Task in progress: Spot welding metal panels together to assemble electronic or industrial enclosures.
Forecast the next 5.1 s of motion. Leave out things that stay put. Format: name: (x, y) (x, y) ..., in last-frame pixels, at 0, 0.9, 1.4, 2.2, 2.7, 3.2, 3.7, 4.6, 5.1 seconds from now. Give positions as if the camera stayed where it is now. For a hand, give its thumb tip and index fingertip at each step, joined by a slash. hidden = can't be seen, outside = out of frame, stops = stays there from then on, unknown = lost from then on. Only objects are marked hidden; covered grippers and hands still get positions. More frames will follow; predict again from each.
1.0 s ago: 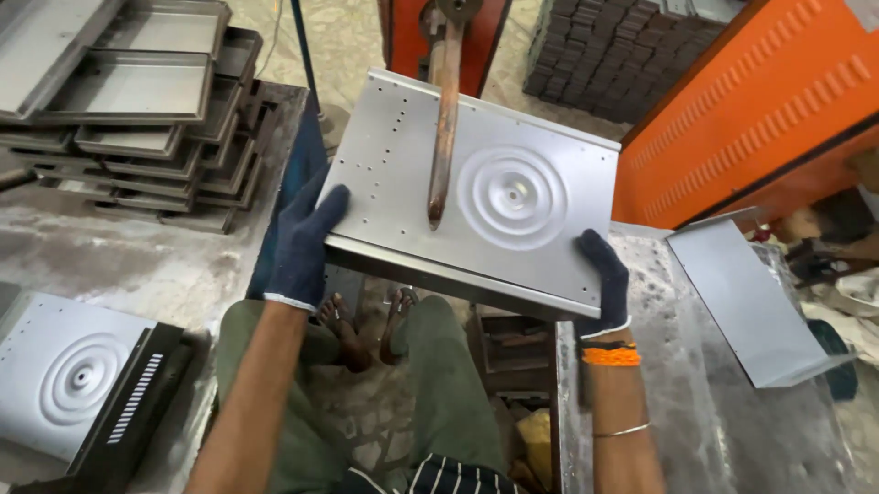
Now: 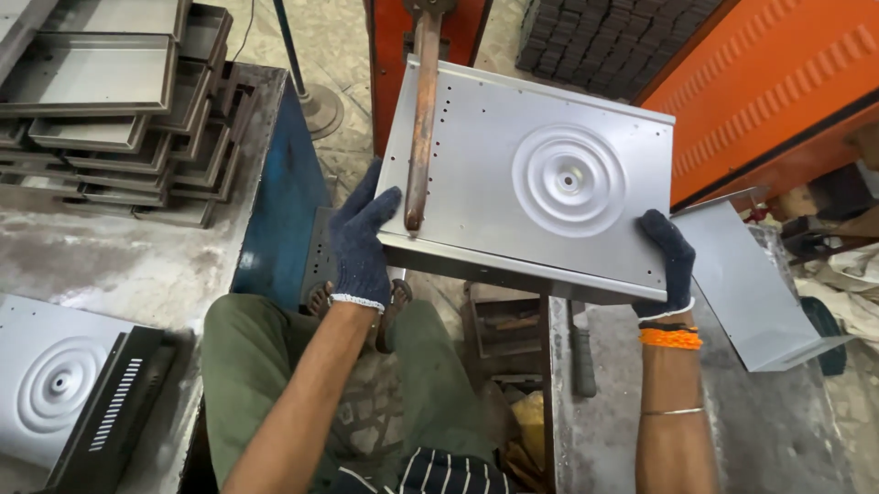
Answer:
silver metal enclosure with embossed rings: (533, 181) (553, 178) (557, 182) (490, 173) (447, 157) (415, 158) (397, 163) (345, 143) (314, 143)
left hand: (392, 197)/(382, 162) (470, 270)/(406, 171) (460, 271)/(400, 171) (391, 263)/(352, 181) (345, 258)/(309, 177) (313, 252)/(278, 180) (290, 257)/(258, 194) (227, 239)/(196, 187) (193, 244)/(160, 201)
right hand: (662, 227)/(649, 218) (685, 210)/(671, 201) (681, 225)/(674, 212) (630, 207)/(621, 199) (585, 181)/(566, 172) (559, 190)/(546, 177) (530, 187)/(509, 175) (491, 176)/(479, 172) (461, 172)/(444, 156)

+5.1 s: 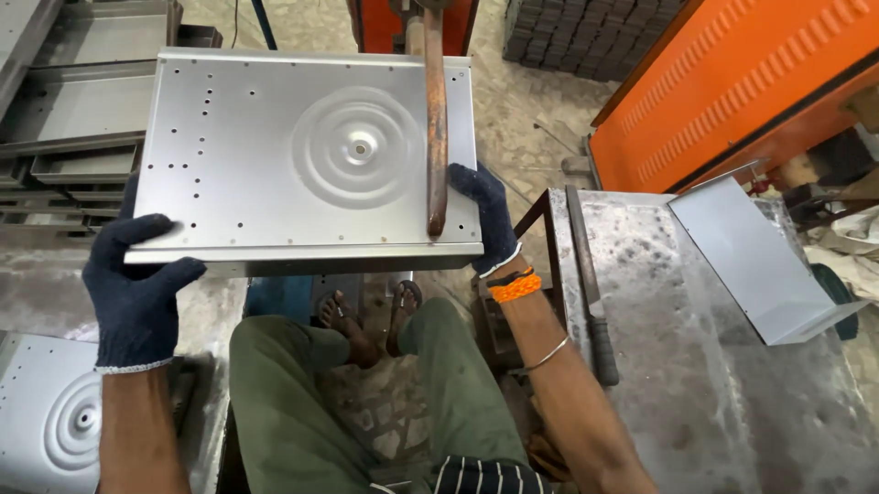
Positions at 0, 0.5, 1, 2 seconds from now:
silver metal enclosure with embossed rings: (310, 158) (312, 161) (295, 158) (329, 172)
left hand: (200, 269)/(163, 229) (188, 271)/(165, 246) (159, 251)/(147, 238) (181, 243)/(166, 222)
right hand: (458, 174)/(440, 159) (457, 182)/(440, 162) (446, 174)/(428, 164) (468, 194)/(448, 172)

